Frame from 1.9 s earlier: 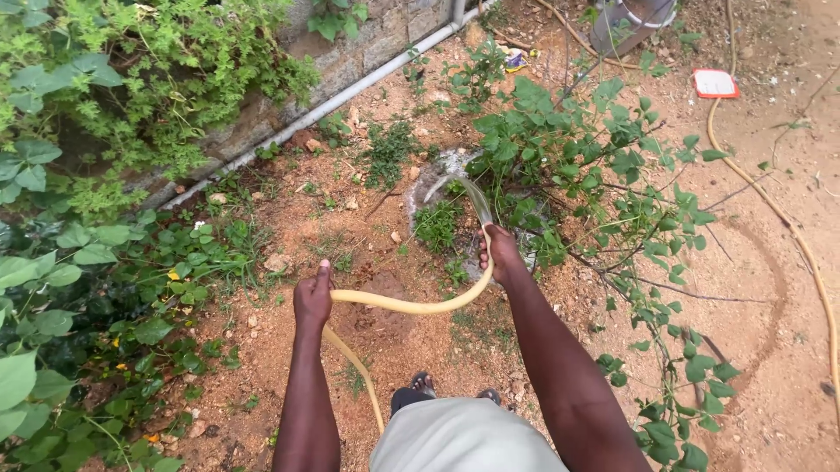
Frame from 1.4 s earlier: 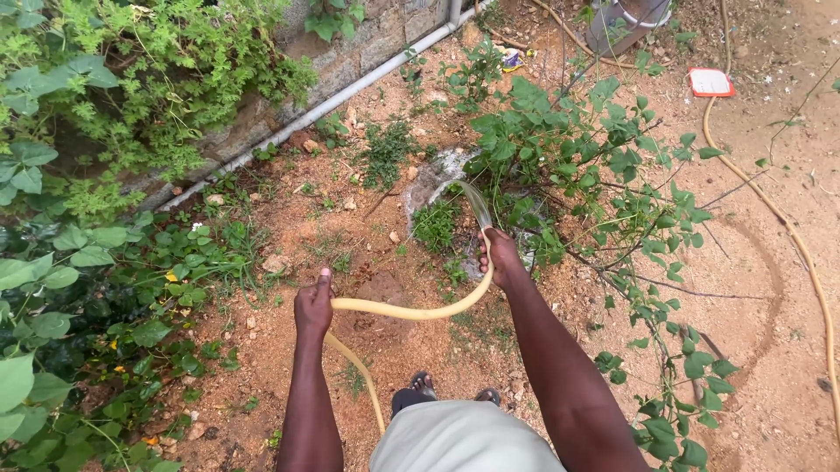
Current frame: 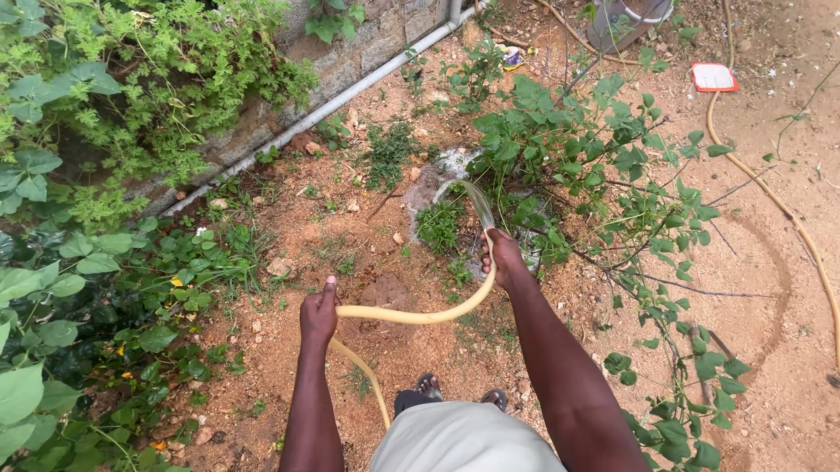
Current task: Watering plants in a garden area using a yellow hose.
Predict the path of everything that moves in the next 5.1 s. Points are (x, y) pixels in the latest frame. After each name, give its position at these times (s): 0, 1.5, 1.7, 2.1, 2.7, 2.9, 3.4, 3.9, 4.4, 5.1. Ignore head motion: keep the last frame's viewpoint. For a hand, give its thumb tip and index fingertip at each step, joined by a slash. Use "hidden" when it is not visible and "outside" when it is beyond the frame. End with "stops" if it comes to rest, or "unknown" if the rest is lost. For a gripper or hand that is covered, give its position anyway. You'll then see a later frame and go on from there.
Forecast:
right hand: (489, 226)/(483, 238) (487, 228)/(481, 237) (488, 228)/(481, 237) (489, 228)/(481, 238) (488, 228)/(482, 239) (489, 228)/(481, 239) (489, 230)/(481, 240) (489, 231)/(480, 241) (489, 236)/(482, 247) (488, 243)/(480, 254)

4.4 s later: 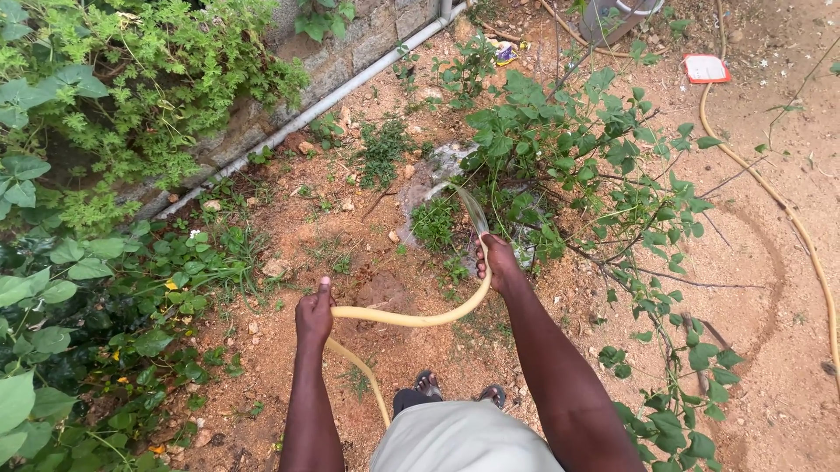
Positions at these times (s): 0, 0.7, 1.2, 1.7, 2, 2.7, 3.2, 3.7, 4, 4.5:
yellow garden hose: (412, 321) (415, 325) (424, 341) (449, 360) (454, 363) stops
left hand: (323, 282)/(333, 310) (324, 286)/(334, 313) (337, 293)/(343, 321) (372, 293)/(369, 325) (380, 293)/(377, 321) (377, 298)/(377, 326) stops
right hand: (484, 233)/(477, 244) (484, 240)/(476, 251) (495, 271)/(485, 280) (526, 305)/(516, 311) (533, 311)/(523, 319) (529, 309)/(519, 316) stops

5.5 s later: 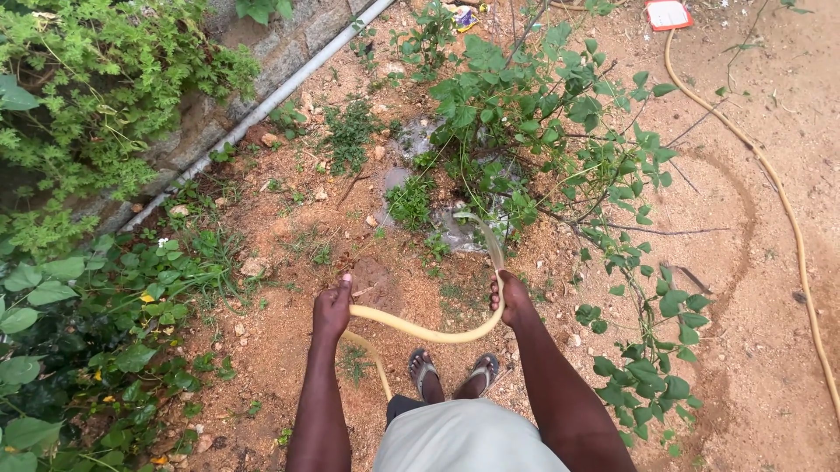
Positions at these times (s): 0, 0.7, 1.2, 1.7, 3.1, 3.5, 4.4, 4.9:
yellow garden hose: (430, 336) (433, 342) (433, 343) (432, 347) (455, 359) (477, 368) (429, 413) (421, 410)
left hand: (345, 279)/(349, 307) (348, 288)/(351, 317) (349, 288)/(353, 316) (348, 290)/(350, 319) (359, 334)/(362, 366) (386, 372)/(392, 404) outside outside
right hand: (502, 270)/(493, 279) (502, 274)/(492, 281) (502, 274)/(493, 282) (498, 276)/(490, 284) (495, 268)/(488, 279) (498, 261)/(494, 271) (393, 302)/(394, 314) (368, 294)/(369, 304)

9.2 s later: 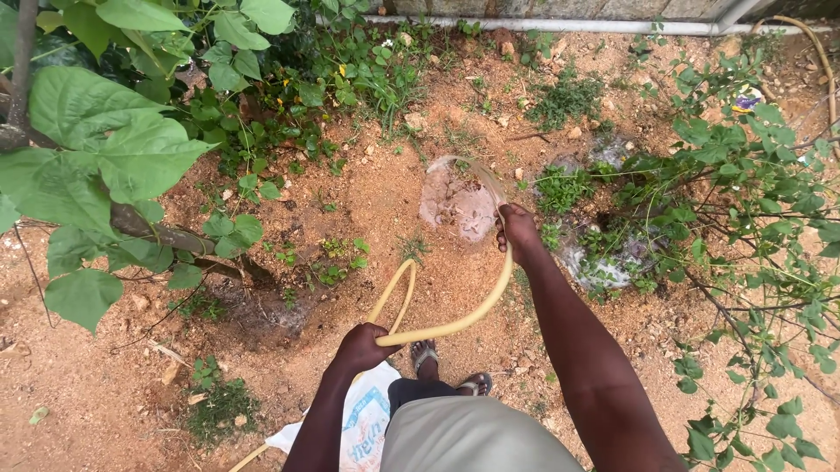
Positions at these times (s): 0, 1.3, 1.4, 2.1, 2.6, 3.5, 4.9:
yellow garden hose: (455, 326) (457, 325) (456, 323) (440, 288) (442, 280) (438, 279) (442, 250)
left hand: (401, 350)/(390, 348) (401, 347)/(391, 346) (401, 347)/(390, 345) (359, 273)/(354, 273) (356, 248)/(351, 244) (337, 259)/(346, 257) (358, 229)/(354, 228)
right hand: (501, 205)/(496, 216) (502, 205)/(497, 216) (502, 205)/(497, 216) (504, 202)/(496, 213) (505, 205)/(497, 215) (505, 199)/(498, 210) (517, 170)/(508, 181)

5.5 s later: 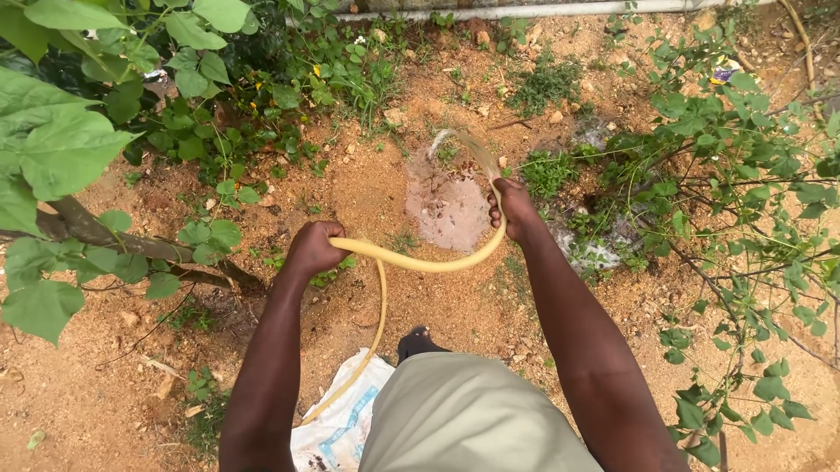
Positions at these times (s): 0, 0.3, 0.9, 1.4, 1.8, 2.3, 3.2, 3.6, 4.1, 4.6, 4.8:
yellow garden hose: (430, 266) (432, 267) (528, 340) (556, 404) outside outside outside outside outside outside outside
left hand: (353, 252)/(343, 254) (347, 249)/(344, 249) (452, 343)/(436, 333) (470, 414)/(447, 408) outside outside outside outside outside outside/(826, 297) (837, 292)/(819, 298)
right hand: (496, 179)/(489, 189) (503, 188)/(496, 198) (657, 257)/(646, 263) (691, 300)/(673, 297) (836, 394)/(815, 395) outside outside outside outside outside outside

